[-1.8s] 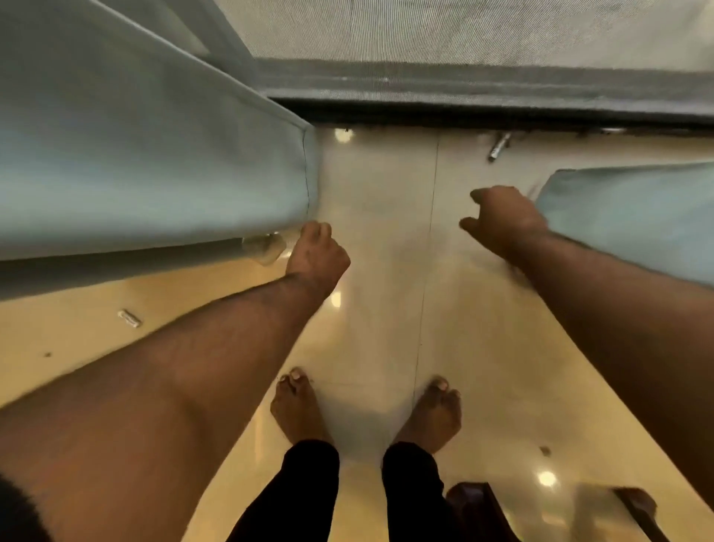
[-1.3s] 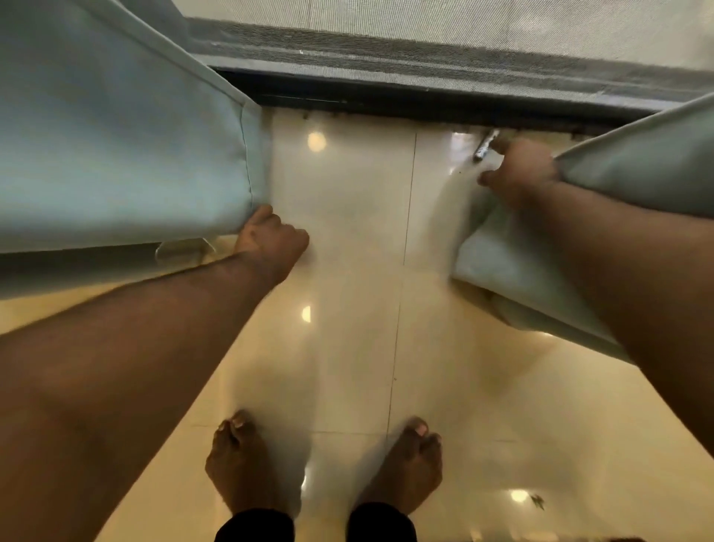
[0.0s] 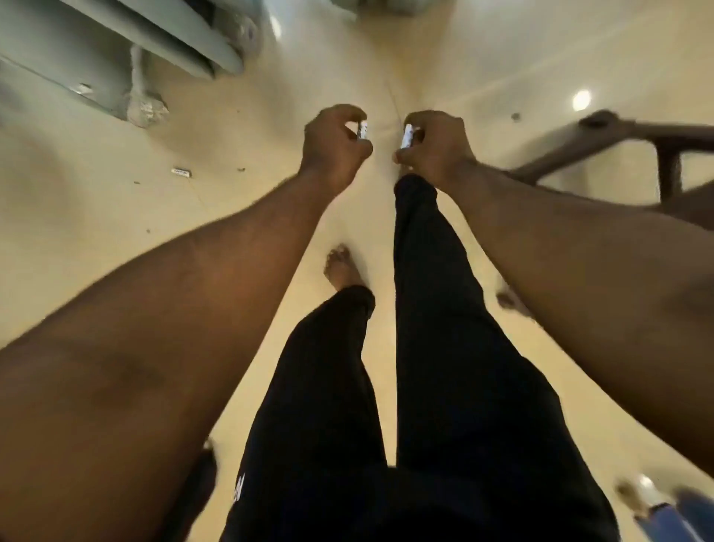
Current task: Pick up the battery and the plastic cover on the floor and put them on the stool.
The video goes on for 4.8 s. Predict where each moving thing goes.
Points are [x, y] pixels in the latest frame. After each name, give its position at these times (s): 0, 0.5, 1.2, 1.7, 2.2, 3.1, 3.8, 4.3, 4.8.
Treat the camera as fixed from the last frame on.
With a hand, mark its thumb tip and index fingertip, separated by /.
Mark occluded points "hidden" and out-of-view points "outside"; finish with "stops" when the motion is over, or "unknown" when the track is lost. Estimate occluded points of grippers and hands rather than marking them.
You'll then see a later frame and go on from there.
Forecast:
small white battery: [364, 130] [711, 286] outside outside outside stops
small white battery: [407, 136] outside outside stops
clear round cup with star-pattern base: [145, 108] [145, 108] [145, 108] [145, 108] [145, 108] [145, 108] [158, 112] [150, 94] [232, 267]
clear square plastic cover: [242, 34] [242, 34] [242, 34] [242, 34] [242, 34] [242, 34] [242, 44] [209, 63] [306, 229]
left hand: [361, 153]/[363, 125] [691, 307]/outside outside outside [224, 450]/[227, 409] [141, 150]/[127, 119] [165, 126]/[151, 92] [158, 112]/[131, 68] [238, 298]/[203, 234]
right hand: [392, 154]/[406, 129] [690, 344]/outside outside outside [333, 430]/[320, 383] [225, 94]/[203, 64] [244, 39]/[204, 32] [200, 84]/[164, 28] [280, 285]/[263, 230]

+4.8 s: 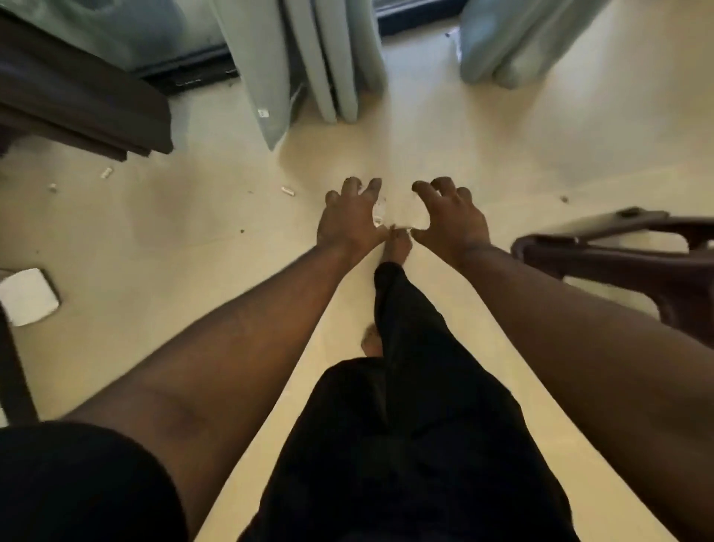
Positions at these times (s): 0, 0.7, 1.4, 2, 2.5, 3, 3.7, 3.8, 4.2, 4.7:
small white battery: [288, 191] [288, 191] [288, 191] [288, 191] [288, 191] [288, 191] [288, 191] [288, 191] [282, 191] [157, 194]
clear round cup with star-pattern base: [379, 215] outside outside outside stops
clear square plastic cover: [419, 215] outside outside outside stops
left hand: [387, 230]/[376, 181] outside outside outside [411, 327]/[399, 276] [145, 268]/[129, 239] [205, 230]/[205, 220] [219, 233]/[217, 224] [242, 240]/[238, 234] [131, 235]/[127, 229]
right hand: [414, 232]/[416, 187] outside outside outside [470, 331]/[482, 267] [219, 230]/[207, 196] [241, 181]/[233, 165] [254, 187]/[246, 175] [277, 196]/[275, 188] [154, 196]/[146, 199]

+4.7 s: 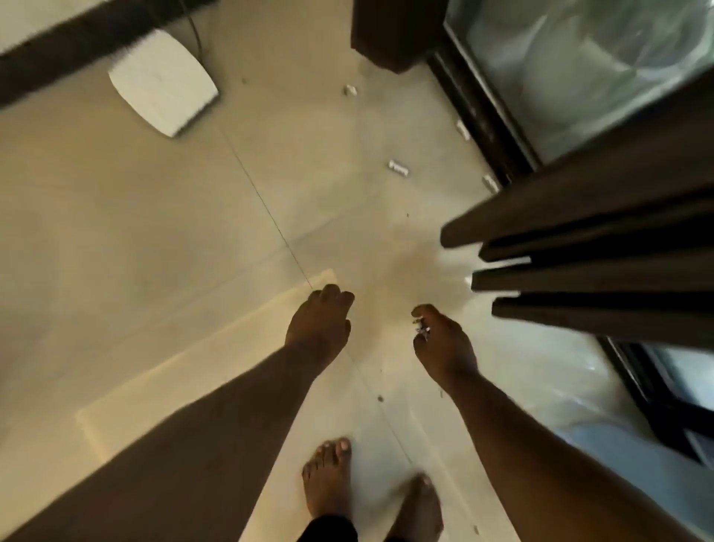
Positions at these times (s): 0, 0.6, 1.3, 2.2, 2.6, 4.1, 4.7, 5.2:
small white battery: [422, 326] [438, 189] [437, 198] hidden hidden hidden hidden hidden
left hand: [344, 318]/[349, 295] [361, 192]/[367, 183] [398, 184]/[393, 183] unknown
right hand: [423, 339]/[410, 316] [445, 197]/[435, 189] [438, 205]/[435, 198] unknown

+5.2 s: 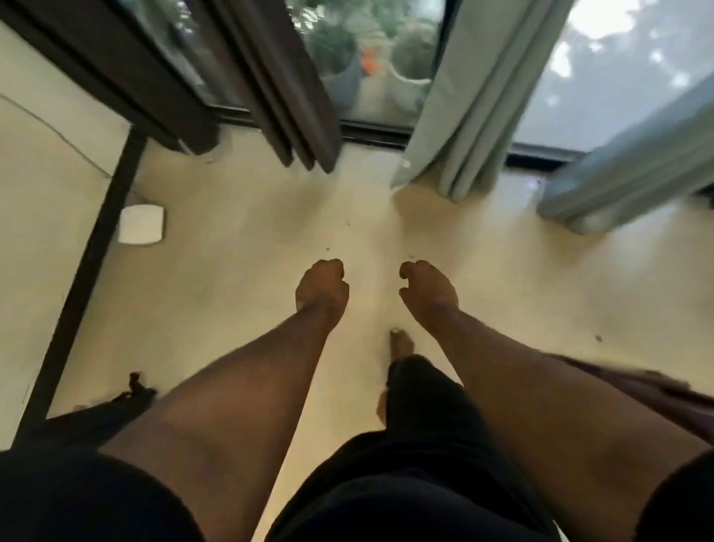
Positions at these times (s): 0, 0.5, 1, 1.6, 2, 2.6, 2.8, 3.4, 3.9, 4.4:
small white battery: [267, 133] [267, 133] [267, 133] [267, 133] [267, 133] [253, 152] [227, 152] [194, 194] [286, 308] [484, 442]
small white battery: [293, 138] [293, 138] [293, 138] [293, 138] [285, 141] [271, 147] [247, 147] [217, 189] [308, 312] [526, 475]
left hand: [336, 281]/[338, 277] [182, 173]/[191, 170] [175, 114]/[183, 113] [249, 145]/[253, 143] [263, 140]/[266, 129] [253, 151]/[251, 153] [226, 150]/[225, 153] [184, 191]/[193, 189] [280, 309]/[285, 300] [486, 453]/[488, 446]
right hand: [413, 286]/[405, 275] [240, 154]/[237, 153] [199, 114]/[204, 106] [291, 148]/[295, 147] [293, 142]/[291, 134] [272, 149]/[274, 150] [248, 148]/[251, 149] [222, 189]/[222, 189] [315, 310]/[313, 307] [529, 478]/[528, 468]

